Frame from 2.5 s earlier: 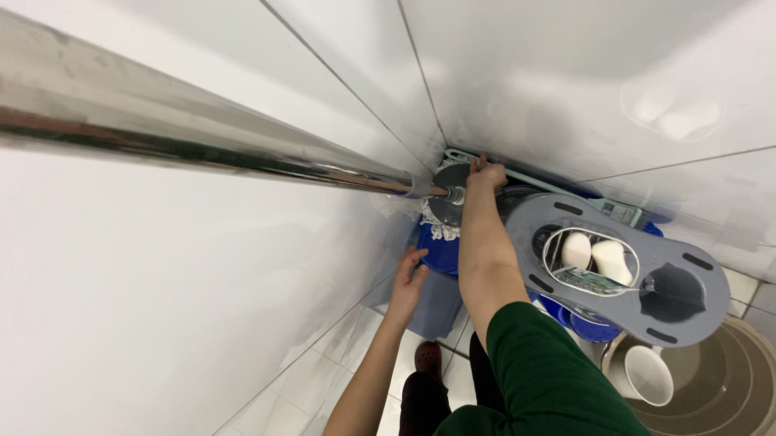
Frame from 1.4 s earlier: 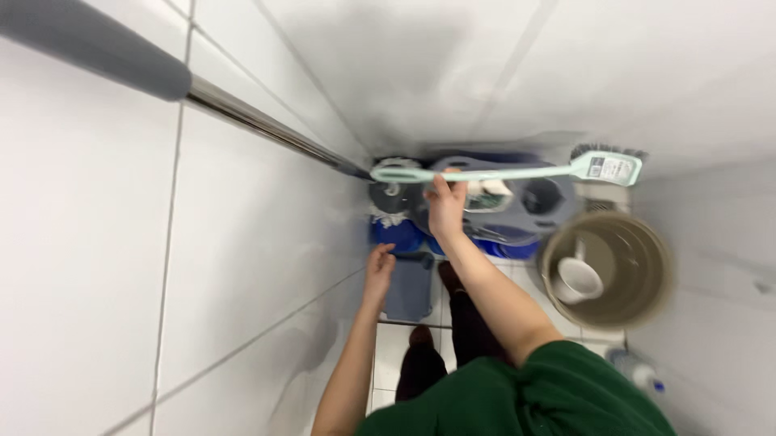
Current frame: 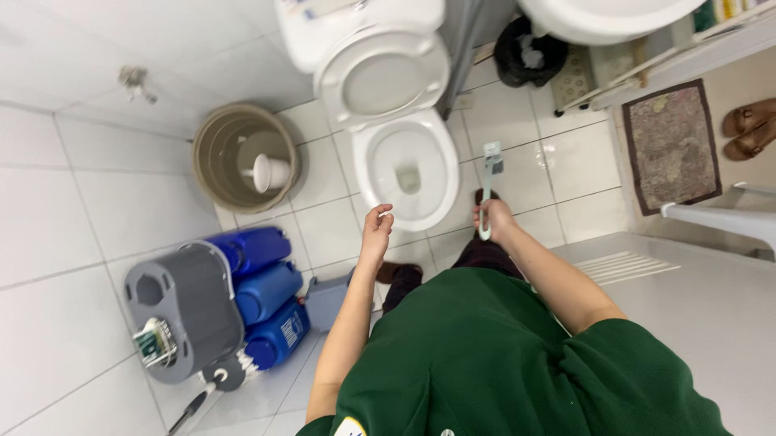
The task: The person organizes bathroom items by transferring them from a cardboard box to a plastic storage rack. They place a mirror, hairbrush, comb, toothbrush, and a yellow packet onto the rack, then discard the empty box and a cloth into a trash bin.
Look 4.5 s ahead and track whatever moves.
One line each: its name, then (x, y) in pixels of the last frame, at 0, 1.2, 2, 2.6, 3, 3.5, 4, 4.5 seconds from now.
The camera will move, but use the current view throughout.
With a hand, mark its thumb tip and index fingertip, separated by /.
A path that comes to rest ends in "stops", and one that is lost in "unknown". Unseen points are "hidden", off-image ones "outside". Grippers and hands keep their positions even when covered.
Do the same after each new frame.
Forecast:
mint green long-handled scrub brush: (487, 190) (621, 135) (596, 101) (592, 126) stops
left hand: (390, 216)/(390, 207) (586, 151)/(582, 147) (561, 115)/(559, 110) (564, 105)/(560, 98) (574, 123)/(567, 120) (516, 137)/(510, 133) (373, 186)/(371, 181) (359, 213)/(354, 207)
right hand: (483, 205)/(479, 202) (631, 167)/(639, 163) (594, 108)/(598, 98) (603, 120)/(596, 112) (615, 151)/(613, 137) (587, 132)/(577, 117) (421, 195)/(410, 177) (413, 204)/(404, 189)

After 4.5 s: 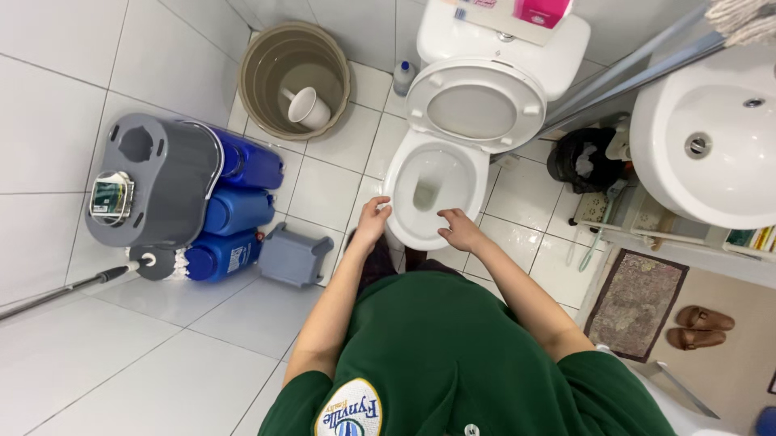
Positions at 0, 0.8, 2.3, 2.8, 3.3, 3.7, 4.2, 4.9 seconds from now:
white bottle with blue cap: (404, 79) (404, 79) (375, 96) (357, 122) (378, 126) (381, 145) (417, 219) (537, 350)
green scouring pad: hidden (428, 92) (428, 92) (428, 92) (393, 99) (361, 106) (390, 167) (507, 298)
left hand: (389, 208)/(388, 200) (306, 93)/(309, 83) (341, 105)/(345, 107) (369, 96)/(376, 91) (418, 119)/(425, 114) (344, 120)/(354, 113) (364, 175)/(380, 165) (477, 299)/(485, 280)
right hand: (439, 231)/(438, 213) (336, 139)/(342, 132) (374, 101)/(383, 99) (355, 125)/(364, 124) (368, 133)/(376, 130) (372, 154)/(382, 152) (416, 226)/(425, 232) (537, 343)/(547, 347)

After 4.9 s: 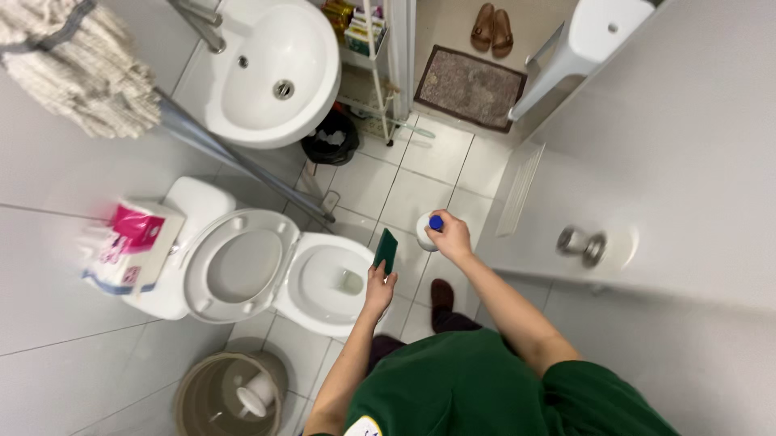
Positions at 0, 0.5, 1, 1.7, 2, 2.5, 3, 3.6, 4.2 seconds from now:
mint green long-handled scrub brush: (415, 128) (415, 128) (415, 128) hidden hidden hidden hidden (402, 118) (403, 109)
white bottle with blue cap: (429, 230) (428, 154) (418, 119) (404, 115) (398, 113) (365, 119) hidden hidden hidden
green scouring pad: (386, 252) (382, 193) (376, 135) (372, 139) stops
left hand: (395, 272)/(384, 260) (394, 213)/(381, 204) (387, 155)/(375, 153) (382, 149)/(373, 148) (380, 150)/(371, 146) stops
right hand: (426, 228)/(432, 217) (428, 155)/(431, 146) (420, 123)/(419, 116) (411, 122)/(410, 115) (401, 114)/(401, 109) (372, 114)/(369, 108) (397, 125)/(397, 125) (404, 121)/(401, 118) (405, 108)/(400, 104)

